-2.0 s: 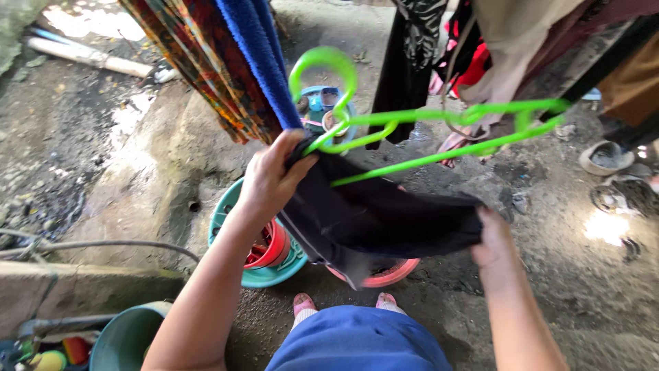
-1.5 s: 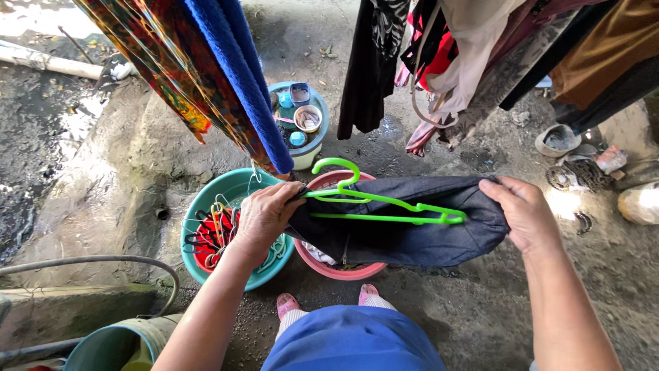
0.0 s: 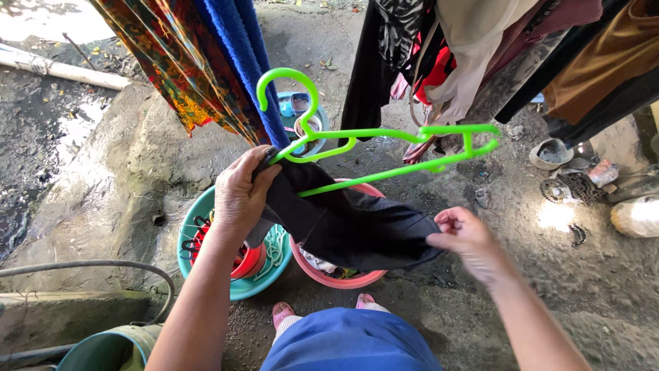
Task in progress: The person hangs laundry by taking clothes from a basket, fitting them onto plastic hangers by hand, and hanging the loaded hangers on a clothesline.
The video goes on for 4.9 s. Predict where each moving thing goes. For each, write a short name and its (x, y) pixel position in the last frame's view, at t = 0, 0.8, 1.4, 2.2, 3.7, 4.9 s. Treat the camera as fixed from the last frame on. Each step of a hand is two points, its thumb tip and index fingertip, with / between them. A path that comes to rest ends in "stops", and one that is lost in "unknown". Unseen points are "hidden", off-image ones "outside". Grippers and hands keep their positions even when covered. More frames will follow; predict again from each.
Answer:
green plastic hanger: (350, 146) (355, 184) (373, 171) (384, 189) (384, 165) (370, 181)
dark grey shorts: (350, 227) (382, 227) (374, 213) (384, 226) (385, 214) (370, 222)
left hand: (277, 167)/(271, 150) (295, 195)/(291, 179) (310, 188)/(306, 171) (312, 204)/(314, 184) (313, 196)/(312, 179) (313, 200)/(311, 185)
right hand: (434, 238)/(432, 219) (488, 180)/(486, 174) (483, 187)/(477, 171) (502, 189)/(512, 174) (515, 156)/(511, 160) (466, 175)/(470, 175)

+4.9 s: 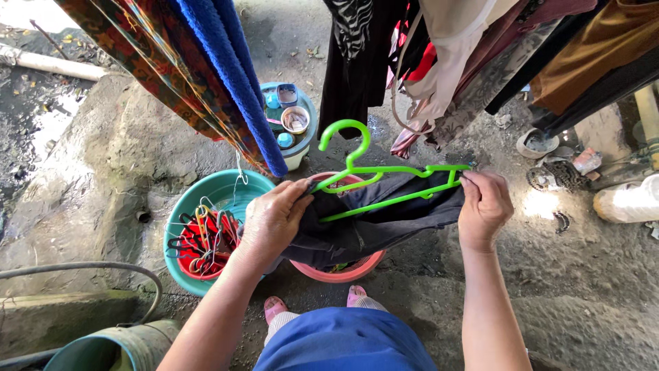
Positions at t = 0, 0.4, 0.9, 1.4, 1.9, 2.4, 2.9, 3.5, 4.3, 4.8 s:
green plastic hanger: (371, 179) (390, 174) (393, 166) (439, 174) (454, 158) (429, 163) (412, 178) (406, 146) (366, 151) (345, 139)
dark grey shorts: (371, 222) (391, 215) (389, 214) (372, 223) (387, 224) (378, 239) (374, 234) (373, 217) (368, 223) (325, 207)
left hand: (313, 200)/(310, 184) (321, 199)/(318, 182) (317, 181)/(314, 161) (256, 158)/(255, 150) (268, 161)/(275, 162) (279, 182)/(277, 175) (279, 180)/(268, 169) (257, 145)/(257, 137) (234, 126)/(237, 112) (453, 293)/(445, 257)
right hand: (468, 173)/(472, 174) (477, 179)/(476, 174) (453, 164)/(466, 156) (492, 193)/(495, 192) (514, 198)/(517, 194) (487, 193)/(497, 199) (481, 209)/(485, 211) (482, 169)/(481, 170) (432, 172)/(429, 198) (395, 170)/(394, 193)

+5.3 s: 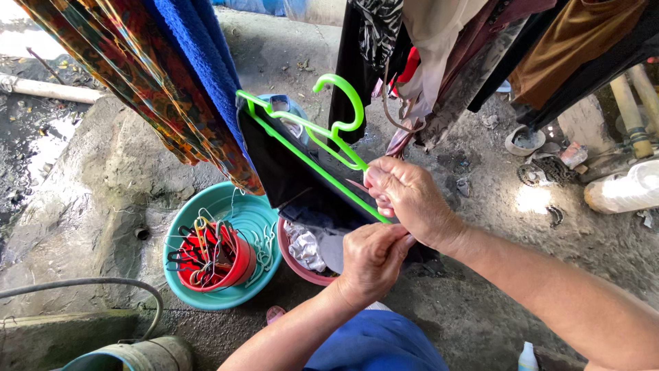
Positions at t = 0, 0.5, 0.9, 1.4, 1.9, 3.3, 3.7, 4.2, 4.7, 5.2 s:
green plastic hanger: (327, 144) (341, 129) (329, 131) (335, 129) (331, 120) (324, 116) (326, 118) (336, 131) (378, 143) (457, 153)
dark grey shorts: (314, 191) (319, 189) (314, 193) (309, 194) (311, 183) (296, 183) (301, 187) (307, 197) (345, 215) (375, 222)
left hand: (414, 238)/(407, 234) (413, 265)/(418, 253) (418, 256)/(418, 250) (408, 267)/(388, 246) (391, 279)/(372, 250) (384, 269)/(383, 252) (387, 266)/(385, 250) (406, 277)/(406, 259) (315, 202)/(307, 187) (301, 160)/(265, 137)
right hand: (373, 170)/(369, 185) (378, 163)/(377, 181) (367, 167)/(365, 182) (373, 164)/(367, 178) (361, 156)/(356, 170) (354, 149)/(349, 163) (356, 150)/(351, 163) (367, 163)/(363, 177) (413, 170)/(409, 175) (507, 186)/(507, 198)

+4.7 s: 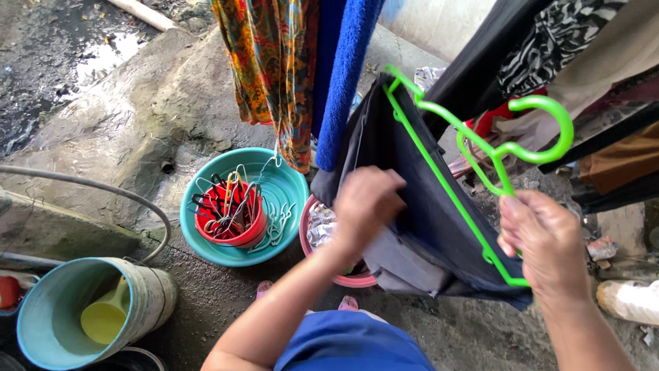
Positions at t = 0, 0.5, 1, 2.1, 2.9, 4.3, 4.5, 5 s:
green plastic hanger: (479, 165) (536, 201) (547, 208) (513, 217) (487, 218) (505, 154) (495, 145) (473, 152)
dark grey shorts: (417, 222) (437, 239) (439, 237) (430, 246) (413, 229) (464, 225) (435, 198) (426, 196)
left hand: (396, 199)/(399, 183) (393, 155)/(367, 122) (373, 130)/(375, 117) (363, 140)/(361, 130) (350, 127)/(353, 115) (400, 159)/(401, 157) (532, 324)/(534, 286) (527, 292)/(533, 281)
right hand: (508, 202)/(499, 205) (581, 250)/(575, 261) (593, 257)/(582, 272) (553, 253)/(539, 260) (526, 263)/(521, 251) (546, 195)/(547, 205) (528, 186)/(528, 197) (500, 190)/(502, 198)

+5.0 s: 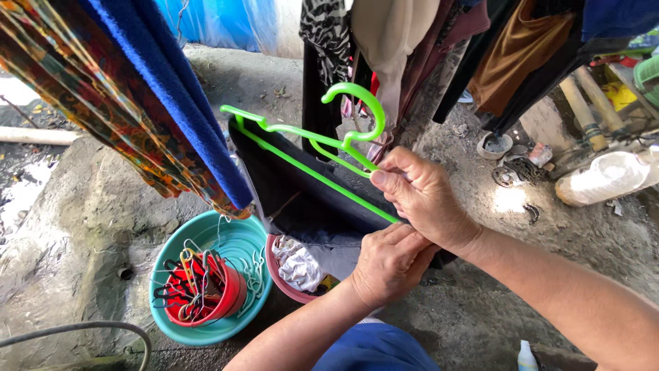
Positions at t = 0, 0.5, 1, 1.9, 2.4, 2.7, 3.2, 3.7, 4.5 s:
green plastic hanger: (338, 153) (372, 130) (423, 132) (402, 139) (416, 151) (423, 140) (368, 46) outside outside
dark grey shorts: (319, 206) (328, 199) (382, 209) (384, 223) (401, 233) (382, 222) (332, 179) (423, 46) outside
left hand: (437, 252)/(436, 241) (410, 264)/(402, 237) (246, 155)/(236, 141) (259, 135)/(247, 115) (309, 152)/(290, 140) (308, 147)/(279, 142) (250, 67)/(221, 62) outside outside
right hand: (373, 176)/(379, 182) (410, 159)/(415, 161) (470, 154)/(472, 149) (457, 155)/(459, 155) (463, 158)/(475, 145) (499, 162)/(512, 138) (476, 82)/(493, 75) outside unknown

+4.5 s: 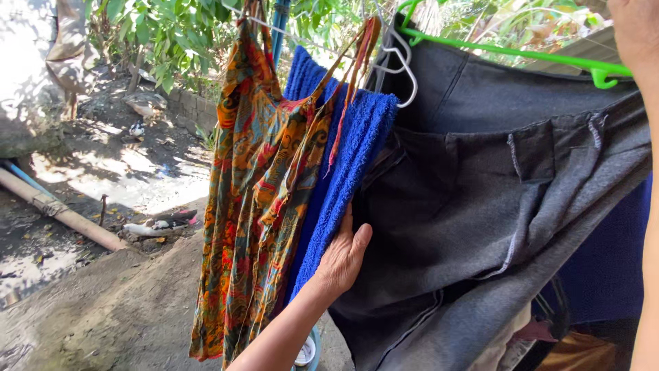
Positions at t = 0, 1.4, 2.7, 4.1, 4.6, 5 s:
green plastic hanger: (525, 52) hidden (438, 68) (424, 81) (415, 72) (415, 72)
dark grey shorts: (484, 196) hidden (414, 230) (399, 258) (403, 259) (398, 274)
left hand: (369, 227)/(344, 196) (350, 245)/(344, 213) (479, 102)/(475, 73) (445, 123)/(453, 109) (427, 147)/(432, 101) (417, 207)/(415, 161)

